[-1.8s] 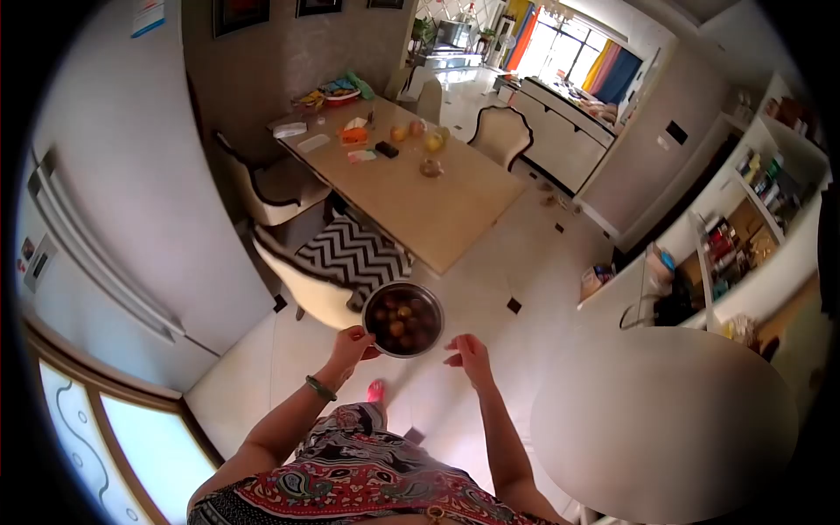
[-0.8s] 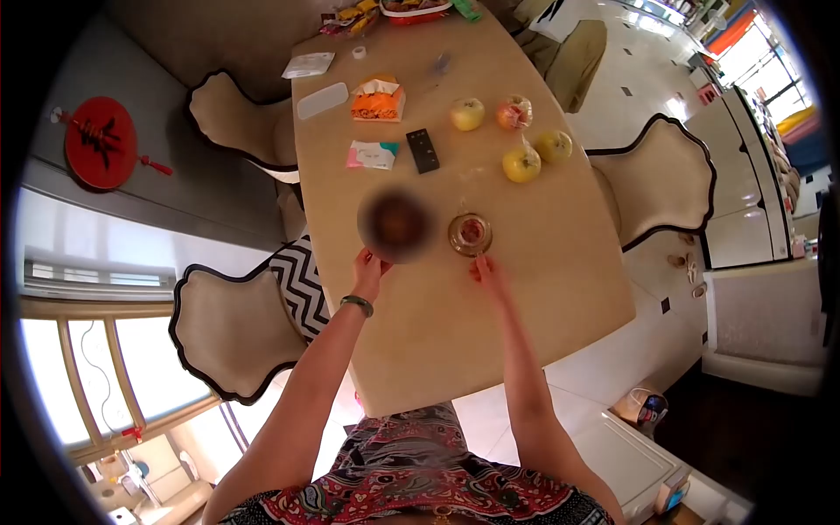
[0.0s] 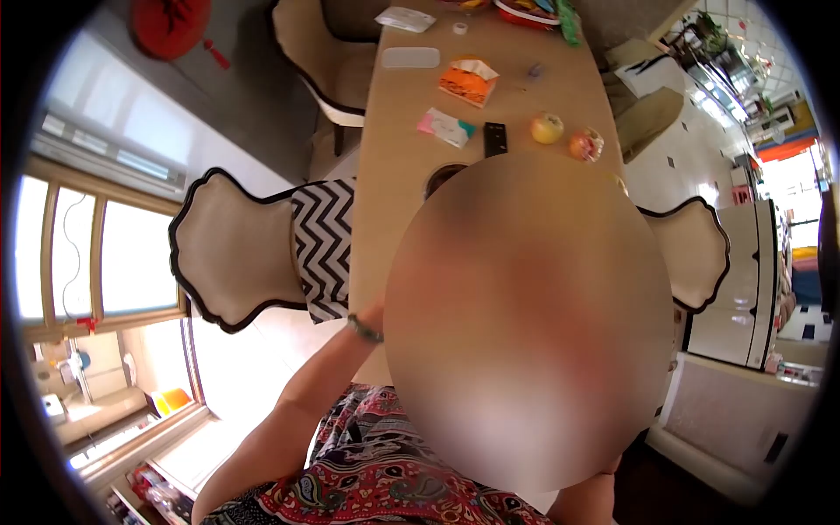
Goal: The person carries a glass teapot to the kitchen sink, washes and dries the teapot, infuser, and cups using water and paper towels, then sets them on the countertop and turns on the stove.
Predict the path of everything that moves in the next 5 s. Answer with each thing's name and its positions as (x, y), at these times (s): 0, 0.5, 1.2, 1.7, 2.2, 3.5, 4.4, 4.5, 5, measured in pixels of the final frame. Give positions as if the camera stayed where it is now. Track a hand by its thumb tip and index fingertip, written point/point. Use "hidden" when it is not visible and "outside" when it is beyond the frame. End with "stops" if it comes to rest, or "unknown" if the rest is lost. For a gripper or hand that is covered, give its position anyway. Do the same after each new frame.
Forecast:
glass teapot: (426, 360) (255, 492) (107, 420) (80, 416) (65, 389) (43, 329) stops
glass tea infuser: (422, 328) (167, 503) (100, 423) (82, 410) (66, 384) (41, 320) hidden hidden hidden
left hand: (431, 248)/(455, 250) (134, 403)/(159, 386) (107, 443)/(100, 410) (87, 420)/(81, 404) (68, 392)/(66, 380) (48, 334)/(48, 324) stops
right hand: (562, 343)/(551, 353) outside/(194, 514) (96, 423)/(107, 423) (81, 405)/(80, 408) (65, 383)/(65, 383) (41, 317)/(40, 318) unknown

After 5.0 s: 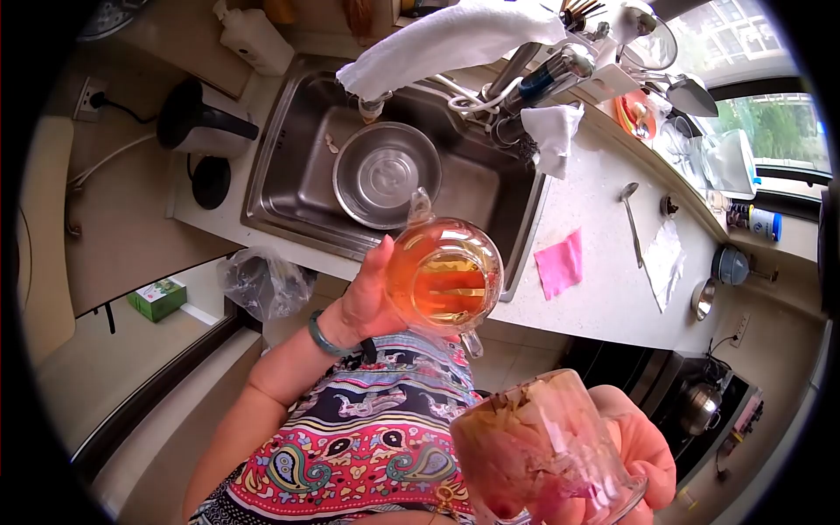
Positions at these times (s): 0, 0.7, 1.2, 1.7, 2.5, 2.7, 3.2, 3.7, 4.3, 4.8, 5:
glass teapot: (437, 258) (452, 276) (430, 257) (307, 231) (183, 250) (174, 262) (183, 272) (182, 265) (208, 236) (283, 171) (292, 162)
glass tea infuser: (545, 453) (492, 296) (483, 272) (443, 200) (248, 276) (253, 276) (266, 277) (266, 277) (330, 239) (435, 196) (450, 198)
right hand: (586, 507)/(590, 502) (512, 323)/(507, 326) (497, 301)/(493, 301) (462, 218)/(454, 207) (262, 272)/(260, 270) (265, 271)/(262, 277) (274, 267)/(270, 273) (269, 269)/(267, 274) (342, 238)/(340, 234) (437, 202)/(436, 196) (452, 202)/(451, 198)

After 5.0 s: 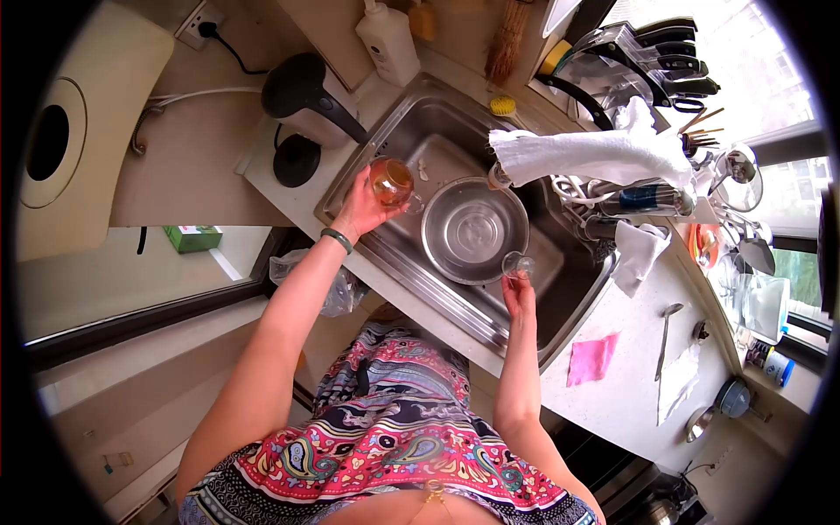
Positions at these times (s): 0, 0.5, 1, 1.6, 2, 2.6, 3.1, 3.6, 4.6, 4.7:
glass teapot: (390, 182) (411, 153) (426, 153) (476, 196) (448, 184) (404, 192) (471, 298) (600, 366) (585, 360) (585, 360)
glass tea infuser: (517, 266) (536, 284) (536, 251) (517, 258) (510, 236) (470, 193) (476, 175) (478, 190) (493, 204) (498, 210)
round steel basin: (475, 230) (495, 250) stops
left hand: (367, 165)/(393, 170) (425, 162)/(403, 138) (439, 157)/(421, 126) (457, 162)/(489, 186) (430, 157)/(450, 171) (380, 166)/(406, 179) (473, 264)/(486, 288) (613, 347)/(607, 353) (535, 282)/(547, 294) (489, 230)/(510, 237)
right hand: (518, 271)/(518, 266) (540, 288)/(539, 284) (550, 237)/(551, 241) (535, 256)/(537, 255) (518, 240)/(521, 240) (485, 186)/(478, 192) (463, 179)/(466, 180) (474, 200)/(470, 195) (491, 213)/(492, 208) (492, 213)/(496, 212)

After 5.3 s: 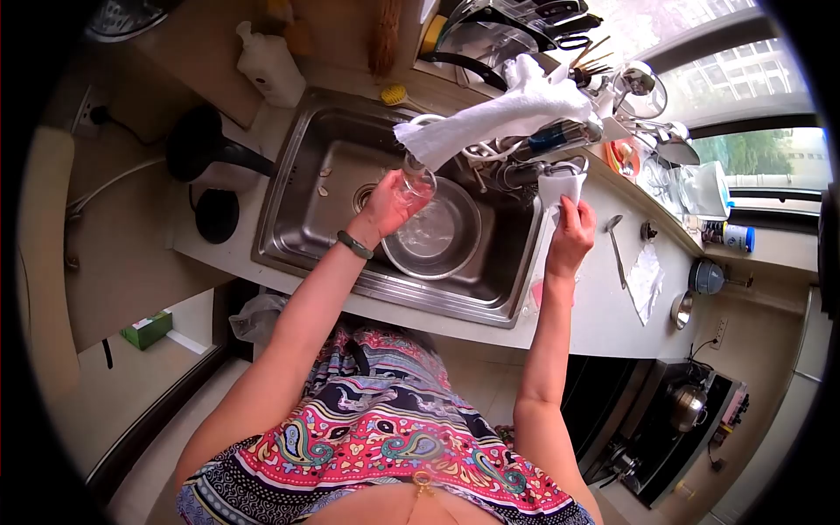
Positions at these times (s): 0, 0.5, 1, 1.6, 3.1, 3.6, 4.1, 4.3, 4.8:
glass tea infuser: (417, 184) (379, 197) (382, 186) (392, 181) (380, 173) (387, 178) (392, 179) (403, 178) (414, 174)
small white cloth: (560, 193) (391, 187) (397, 177) (411, 176) (402, 184) (405, 192) (405, 188) (412, 198) (479, 249)
left hand: (398, 169)/(421, 176) (394, 171)/(411, 177) (379, 171)/(394, 183) (400, 177)/(395, 178) (386, 169)/(409, 184) (398, 168)/(406, 193) (394, 169)/(404, 190) (410, 182)/(402, 174) (411, 170)/(420, 165)
right hand: (562, 209)/(564, 195) (402, 216)/(401, 197) (409, 207)/(397, 192) (405, 185)/(402, 189) (399, 189)/(397, 173) (403, 197)/(397, 183) (398, 189)/(399, 188) (423, 176)/(415, 173) (482, 239)/(491, 242)

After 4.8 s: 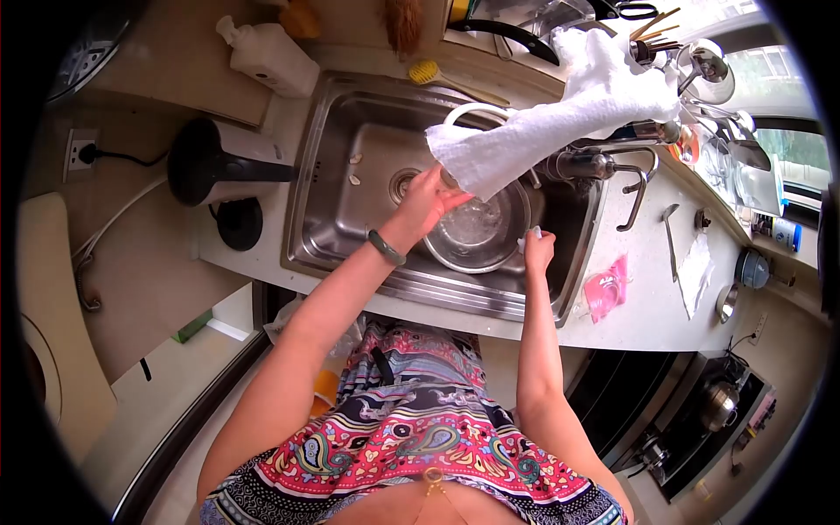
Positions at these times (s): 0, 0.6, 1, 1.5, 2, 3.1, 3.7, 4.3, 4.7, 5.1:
glass teapot: (602, 291) (602, 291) (602, 291) (602, 291) (602, 291) (597, 293) (450, 197) (450, 170) (447, 174) (449, 178)
glass tea infuser: (453, 181) (437, 177) (434, 168) (447, 193) (445, 190) (620, 235) stops
round steel basin: (475, 220) (448, 203) (449, 206) (452, 204) (461, 205) (445, 200) stops
small white cloth: (528, 239) (488, 224) (494, 212) (500, 196) (511, 225) (593, 310) (490, 217) (423, 198) stops
left hand: (449, 167)/(460, 158) (419, 159)/(444, 163) (442, 171)/(440, 167) (433, 176)/(450, 184) (432, 173)/(458, 186) (625, 250)/(636, 223) (414, 175)/(444, 169) (416, 166)/(431, 156) (415, 166)/(434, 154) (397, 153)/(447, 160)
right hand: (531, 230)/(540, 232) (490, 214)/(488, 220) (449, 161)/(439, 161) (507, 183)/(496, 197) (517, 209)/(514, 229) (598, 307)/(604, 305) (494, 222)/(487, 196) (449, 218)/(427, 202) (417, 211)/(424, 206) (427, 218)/(416, 202)

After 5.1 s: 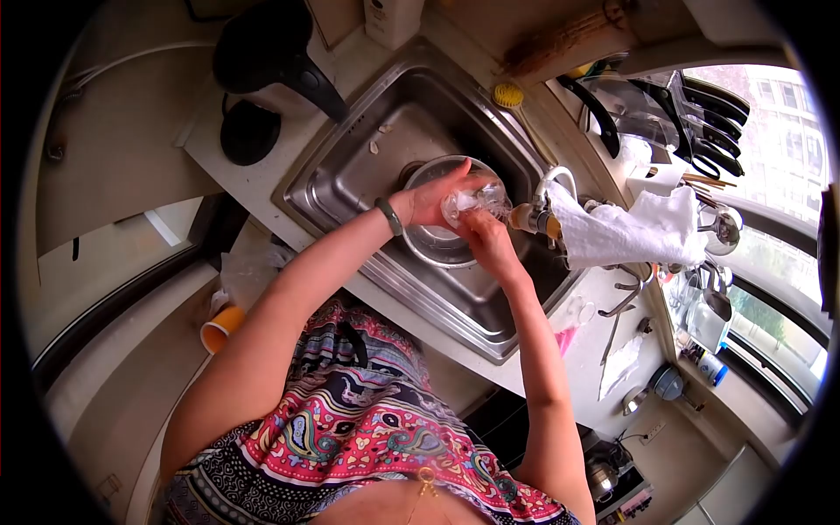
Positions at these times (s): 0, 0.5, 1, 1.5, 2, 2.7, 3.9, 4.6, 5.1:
glass teapot: (480, 201) (491, 206) (487, 215) (477, 182) (478, 192) (491, 202) (481, 194) (485, 199) (485, 202)
small white cloth: (462, 206) (464, 215) (461, 227) (498, 205) (499, 198) (478, 225) (466, 220) stops
left hand: (467, 162)/(497, 189) (495, 182)/(511, 201) (499, 202)/(508, 201) (470, 153)/(491, 167) (469, 161)/(489, 173) (494, 187)/(502, 187) (476, 190)/(489, 167) (485, 188)/(500, 179) (483, 195)/(498, 173)
right hand: (457, 231)/(456, 212) (474, 226)/(467, 212) (468, 236)/(460, 223) (507, 222)/(498, 219) (512, 211)/(517, 201) (499, 217)/(487, 207) (484, 215)/(474, 216) (487, 219)/(481, 213) (504, 212)/(477, 218)

